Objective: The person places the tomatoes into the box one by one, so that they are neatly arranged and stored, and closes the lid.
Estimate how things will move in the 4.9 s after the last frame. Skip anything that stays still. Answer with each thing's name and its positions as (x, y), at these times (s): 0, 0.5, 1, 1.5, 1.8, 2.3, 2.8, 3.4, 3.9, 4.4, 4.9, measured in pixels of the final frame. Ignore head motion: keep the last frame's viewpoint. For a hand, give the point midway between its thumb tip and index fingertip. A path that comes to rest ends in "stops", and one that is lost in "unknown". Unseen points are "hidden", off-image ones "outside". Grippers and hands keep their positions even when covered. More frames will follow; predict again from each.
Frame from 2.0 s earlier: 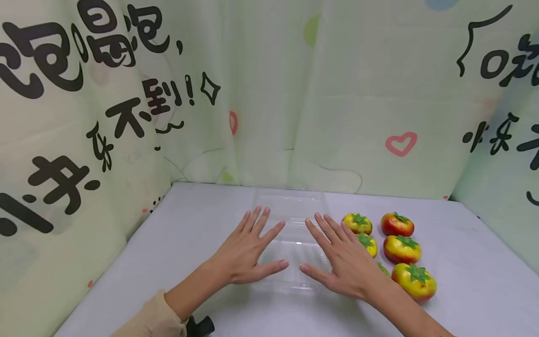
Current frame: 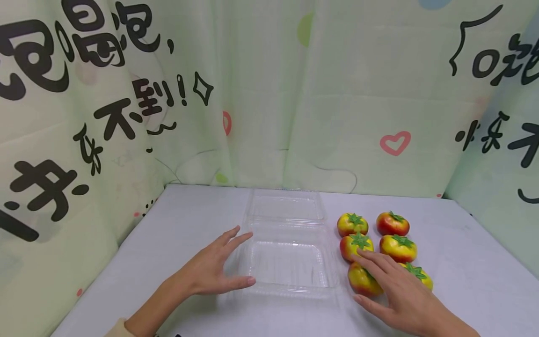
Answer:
yellow-red tomato: (365, 279) (365, 279) (365, 279) (365, 275) (363, 267) (354, 253) (335, 244) (308, 242) (290, 243) (276, 242) (266, 240)
right hand: (354, 275) (357, 279) (360, 278) (361, 276) (361, 269) (352, 254) (335, 243) (308, 240) (291, 241) (277, 239) (269, 236)

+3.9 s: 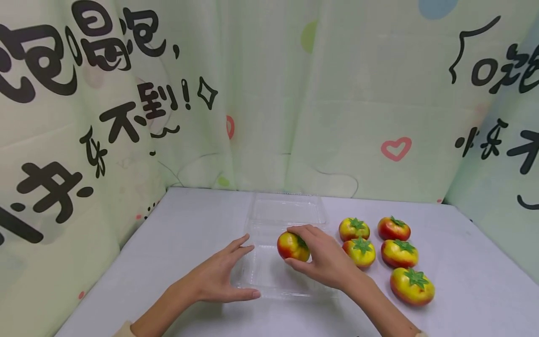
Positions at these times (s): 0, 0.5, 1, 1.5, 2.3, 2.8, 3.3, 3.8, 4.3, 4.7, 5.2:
yellow-red tomato: (294, 246) (280, 245) (270, 243) (265, 244) stops
right hand: (293, 244) (280, 242) (272, 240) (268, 240) (268, 239) (279, 237) (288, 246) (302, 254) (318, 250) (332, 246) (344, 244)

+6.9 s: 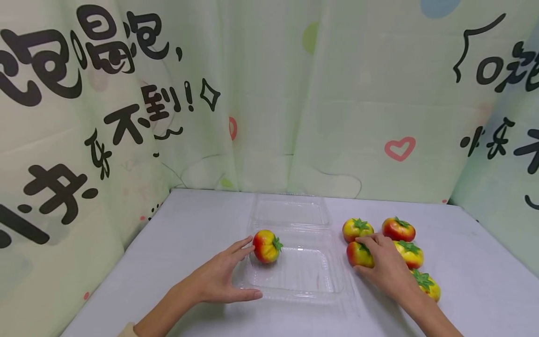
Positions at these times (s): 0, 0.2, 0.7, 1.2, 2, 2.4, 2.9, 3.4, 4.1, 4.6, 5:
yellow-red tomato: (361, 254) (361, 254) (361, 254) (360, 250) (359, 245) (355, 244) (348, 243) (335, 244) (317, 249) (306, 253) (297, 258)
right hand: (360, 253) (360, 254) (360, 254) (360, 249) (358, 244) (354, 242) (348, 241) (336, 242) (317, 247) (308, 251) (299, 255)

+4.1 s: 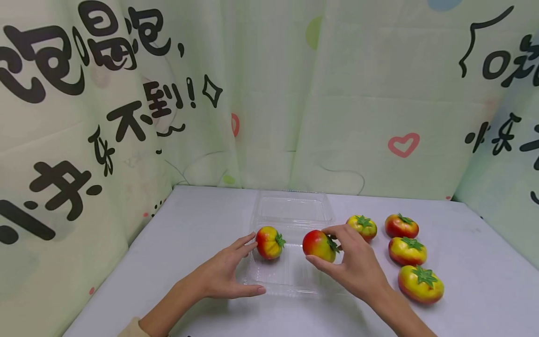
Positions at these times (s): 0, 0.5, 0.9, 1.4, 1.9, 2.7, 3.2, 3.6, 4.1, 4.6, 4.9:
yellow-red tomato: (320, 246) (309, 250) (300, 254) (290, 260) (278, 265) (269, 267) stops
right hand: (320, 244) (311, 248) (302, 252) (292, 258) (281, 263) (276, 260) (290, 258) (305, 254) (328, 243) (341, 234) (344, 230)

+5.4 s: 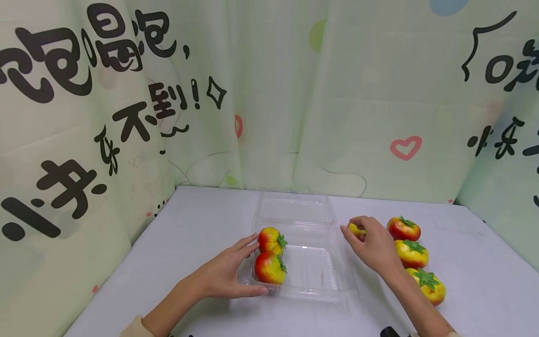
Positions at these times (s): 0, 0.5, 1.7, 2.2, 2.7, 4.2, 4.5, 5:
yellow-red tomato: (360, 229) (359, 227) (362, 227) (362, 228) (363, 226) (333, 231) (322, 235) (309, 237)
right hand: (351, 226) (355, 221) (361, 225) (361, 227) (362, 225) (333, 227) (323, 232) (311, 234)

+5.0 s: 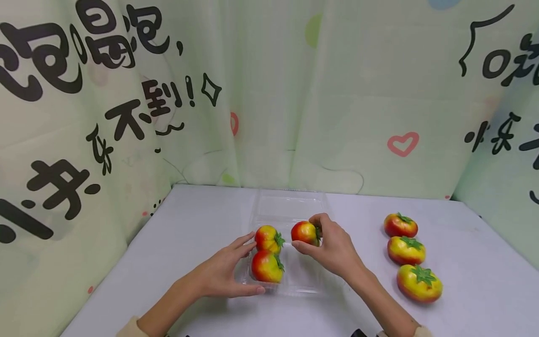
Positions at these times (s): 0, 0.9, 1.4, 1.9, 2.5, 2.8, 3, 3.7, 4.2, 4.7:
yellow-red tomato: (306, 235) (295, 240) (297, 240) stops
right hand: (308, 232) (299, 237) (301, 236) (304, 236) (313, 237) (320, 242) (326, 244) (351, 253) (371, 258) (393, 263)

